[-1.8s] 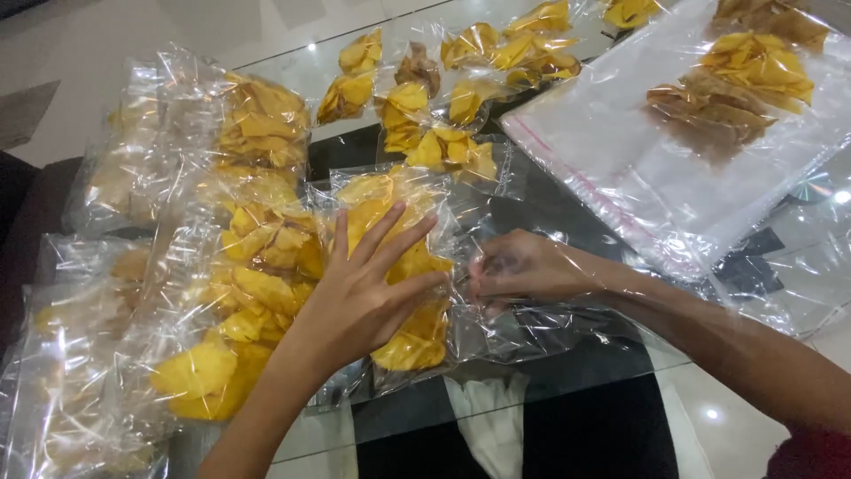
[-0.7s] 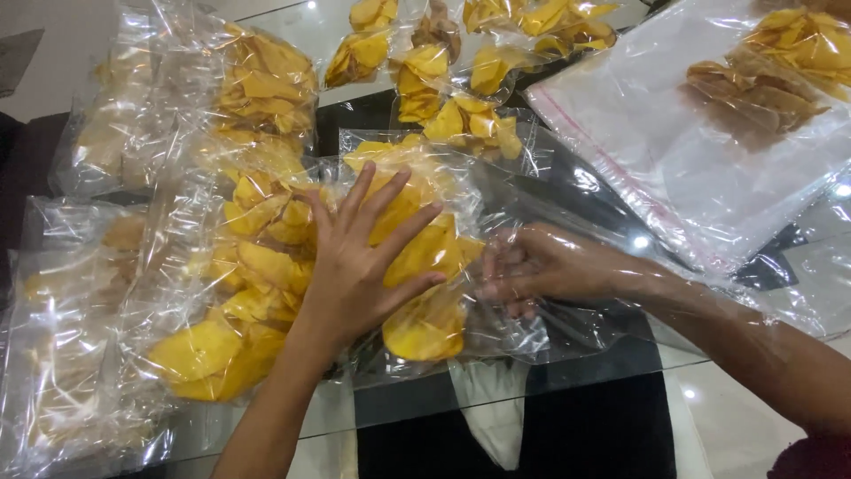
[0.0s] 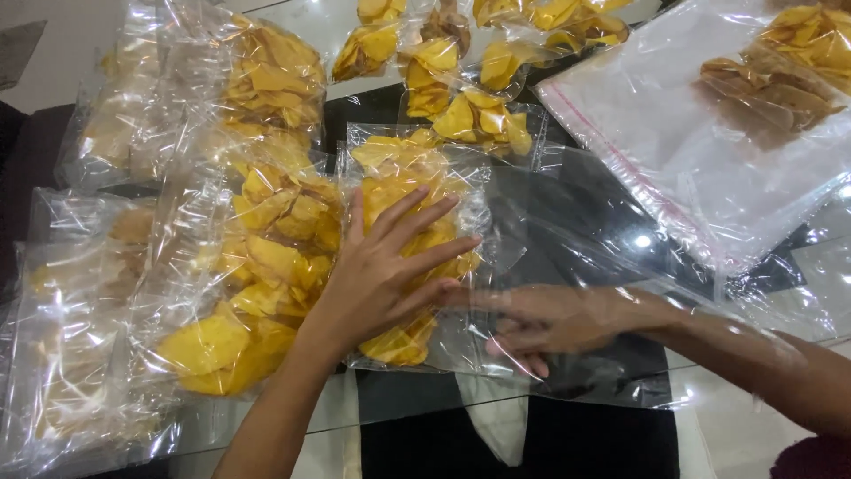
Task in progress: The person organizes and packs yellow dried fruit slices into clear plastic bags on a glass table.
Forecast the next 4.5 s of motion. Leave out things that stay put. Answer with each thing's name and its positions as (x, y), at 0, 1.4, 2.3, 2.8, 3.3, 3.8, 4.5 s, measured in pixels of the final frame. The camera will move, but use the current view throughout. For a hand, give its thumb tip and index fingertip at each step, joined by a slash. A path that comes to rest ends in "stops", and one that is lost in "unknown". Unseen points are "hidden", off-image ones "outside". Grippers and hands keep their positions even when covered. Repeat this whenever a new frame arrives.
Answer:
small packet of yellow fruit slices: (432, 266) (460, 274) (437, 262) (430, 265) (424, 260) (416, 268) (414, 271)
left hand: (457, 284)/(476, 239) (449, 292)/(465, 241) (403, 232)/(397, 174) (439, 297)/(427, 188) (431, 301)/(422, 212) (441, 293)/(427, 205) (443, 336)/(423, 196)
right hand: (485, 348)/(438, 294) (508, 322)/(472, 327) (509, 318)/(459, 292) (494, 306)/(456, 282) (517, 278)/(546, 292) (485, 305)/(461, 270) (472, 313)/(437, 296)

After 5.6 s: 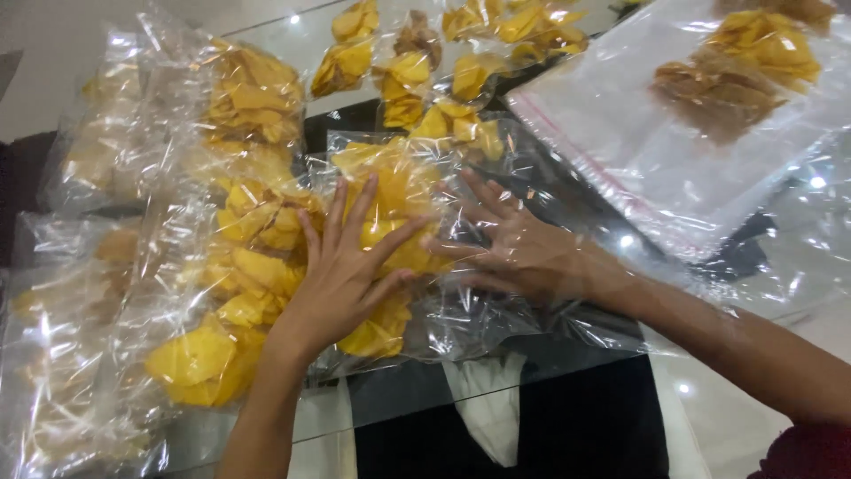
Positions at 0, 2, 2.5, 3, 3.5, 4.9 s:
large clear plastic bag: (552, 253) (563, 259) (562, 260) (548, 263) (532, 256) (525, 272)
small packet of yellow fruit slices: (529, 21) (821, 158) (678, 238) (581, 272) (580, 257) (472, 303)
left hand: (415, 270)/(426, 214) (410, 272)/(419, 211) (413, 273)/(420, 213) (414, 273)/(420, 212) (416, 275)/(421, 212) (432, 291)/(429, 211)
right hand: (459, 287)/(424, 241) outside (741, 205)/(726, 149) (667, 263)/(619, 200) (642, 225)/(597, 138) (545, 280)/(519, 285)

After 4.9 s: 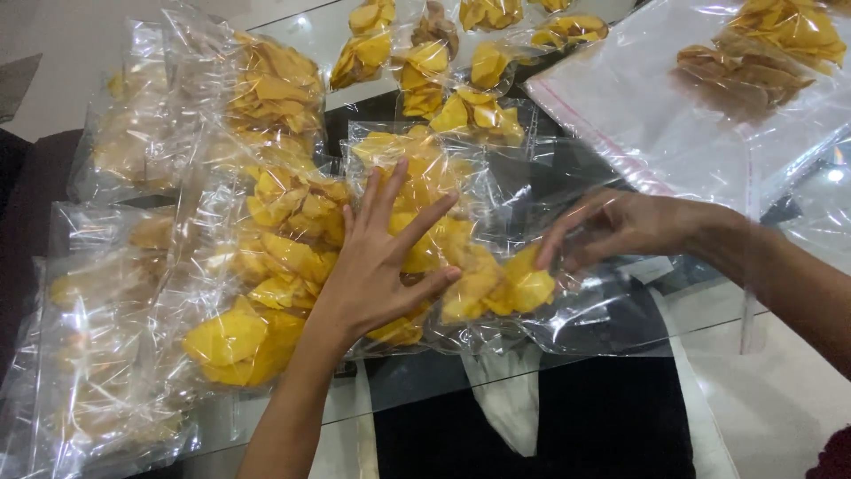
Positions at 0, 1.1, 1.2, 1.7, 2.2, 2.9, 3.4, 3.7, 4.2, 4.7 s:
large clear plastic bag: (552, 253) (564, 252) (564, 258) (574, 266) (575, 265) (579, 268) (575, 271) (572, 268) (572, 261) (569, 255)
small packet of yellow fruit slices: (500, 283) (468, 295) (455, 306) (438, 314) (436, 316) (424, 312) stops
left hand: (459, 272)/(455, 193) (447, 239)/(461, 239) (455, 242)/(467, 240) (458, 259)/(460, 249) (463, 261)/(463, 246) (457, 255)/(454, 239) (431, 218)/(418, 196) (430, 219)/(417, 192) (424, 217)/(407, 185) (460, 240)/(420, 169)
right hand: (571, 261)/(544, 267) (526, 277)/(504, 267) (514, 285)/(490, 278) (509, 355)/(455, 310) (477, 336)/(433, 311) (444, 334)/(414, 285) (458, 304)/(417, 263) (463, 265)/(453, 239) (466, 246)/(462, 215) (465, 233)/(460, 182)

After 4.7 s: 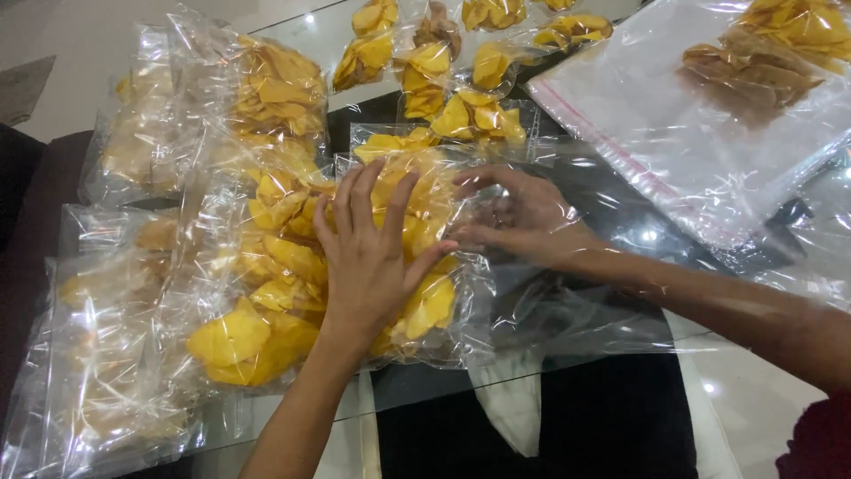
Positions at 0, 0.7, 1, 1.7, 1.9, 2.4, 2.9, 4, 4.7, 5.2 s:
large clear plastic bag: (565, 259) (560, 269) (563, 257) (558, 255) (562, 257) (564, 244) (568, 244) (558, 246) (557, 238) (556, 234)
small packet of yellow fruit slices: (423, 303) (423, 303) (433, 320) (456, 321) (455, 327) (457, 326) (462, 323) (464, 322) (468, 319) (466, 311)
small packet of yellow fruit slices: (425, 242) (415, 249) (439, 252) (450, 257) (442, 262) (446, 259) (449, 257) (456, 259) (464, 254) (462, 246)
left hand: (457, 244)/(416, 174) (418, 246)/(395, 164) (448, 263)/(423, 174) (418, 224)/(348, 187) (391, 201)/(393, 209) (413, 215)/(406, 208) (416, 210)/(414, 199) (415, 215)/(404, 190) (428, 225)/(403, 196) (428, 219)/(395, 202)
right hand: (462, 236)/(457, 185) (462, 238)/(458, 216) (480, 187)/(479, 186) (485, 194)/(480, 181) (495, 194)/(489, 180) (497, 180)/(489, 178) (488, 162)/(476, 172) (499, 202)/(493, 183) (509, 197)/(483, 165) (515, 171)/(520, 175)

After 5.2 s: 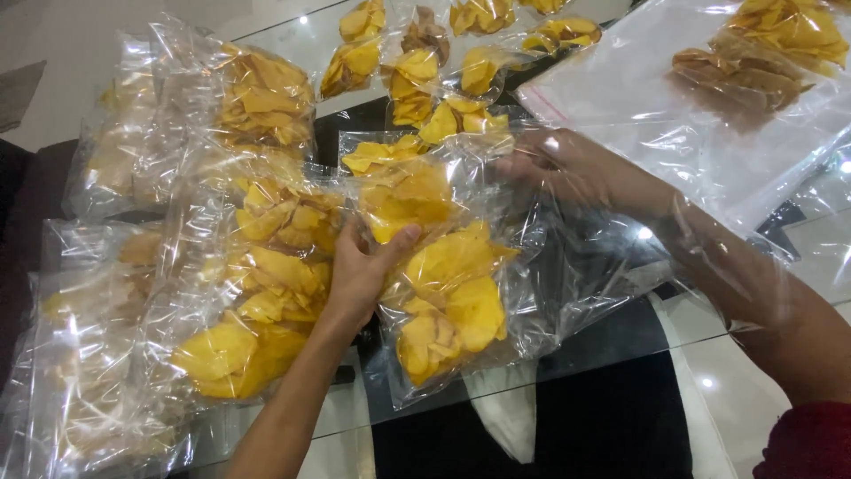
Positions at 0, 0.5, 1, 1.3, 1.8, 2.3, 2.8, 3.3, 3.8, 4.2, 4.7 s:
large clear plastic bag: (548, 246) (547, 259) (549, 261) (544, 251) (542, 243) (550, 243) (550, 249) (547, 252) (547, 264) (548, 259) (544, 255)
small packet of yellow fruit slices: (457, 325) (455, 339) (459, 341) (456, 332) (457, 321) (456, 332) (461, 339) (459, 340) (463, 343) (462, 342) (470, 329)
small packet of yellow fruit slices: (453, 258) (457, 272) (461, 272) (456, 267) (456, 259) (455, 268) (465, 272) (465, 273) (469, 275) (467, 274) (467, 264)
left hand: (418, 233)/(386, 214) (415, 229)/(366, 195) (416, 234)/(391, 206) (410, 227)/(382, 208) (404, 224)/(380, 211) (408, 223)/(394, 199) (415, 235)/(406, 207) (373, 222)/(380, 195) (399, 231)/(379, 256) (415, 243)/(359, 196) (418, 219)/(405, 219)
right hand: (505, 183)/(511, 186) (477, 192)/(479, 174) (468, 175)/(464, 179) (491, 195)/(485, 166) (495, 172)/(506, 143) (494, 182)/(483, 177) (510, 202)/(492, 188) (492, 206)/(464, 181) (498, 200)/(482, 184) (484, 209)/(469, 200) (486, 164)/(486, 186)

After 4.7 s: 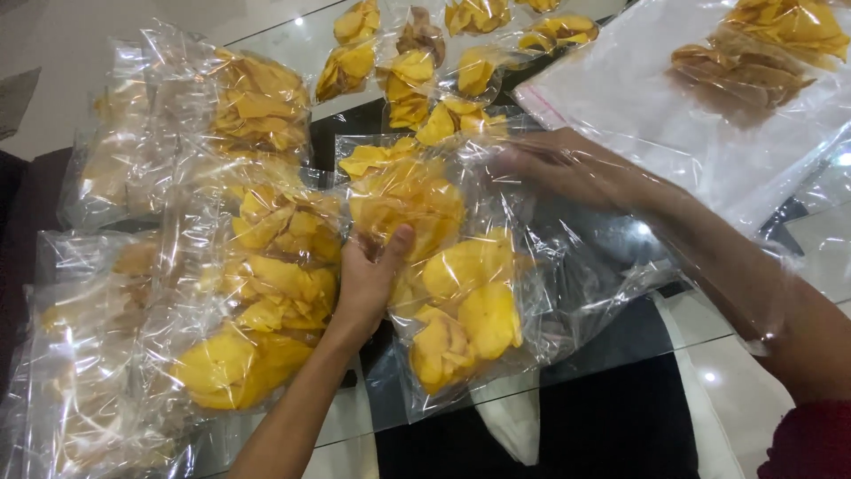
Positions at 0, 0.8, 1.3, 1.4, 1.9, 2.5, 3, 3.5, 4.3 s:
large clear plastic bag: (545, 255) (540, 253) (534, 242) (533, 241) (541, 254) (539, 256) (537, 247) (526, 223) (532, 240)
small packet of yellow fruit slices: (471, 331) (462, 333) (466, 323) (465, 323) (467, 335) (461, 338) (457, 321) (451, 306) (451, 321)
small packet of yellow fruit slices: (467, 265) (463, 268) (465, 258) (464, 258) (471, 269) (468, 273) (460, 257) (453, 242) (442, 262)
small packet of yellow fruit slices: (406, 206) (400, 207) (397, 198) (395, 197) (406, 209) (408, 209) (393, 203) (379, 189) (390, 199)
left hand: (416, 221)/(403, 220) (399, 222)/(389, 218) (401, 218)/(388, 215) (404, 215)/(392, 210) (402, 227)/(394, 224) (423, 230)/(396, 200) (403, 227)/(376, 210) (393, 218)/(358, 200) (404, 225)/(357, 201)
right hand: (485, 163)/(485, 185) (488, 207)/(492, 190) (484, 192)/(484, 168) (487, 193)/(482, 141) (468, 222)/(457, 192) (467, 201)/(451, 189) (514, 227)/(499, 210) (501, 231)/(490, 201) (503, 272)/(475, 256)

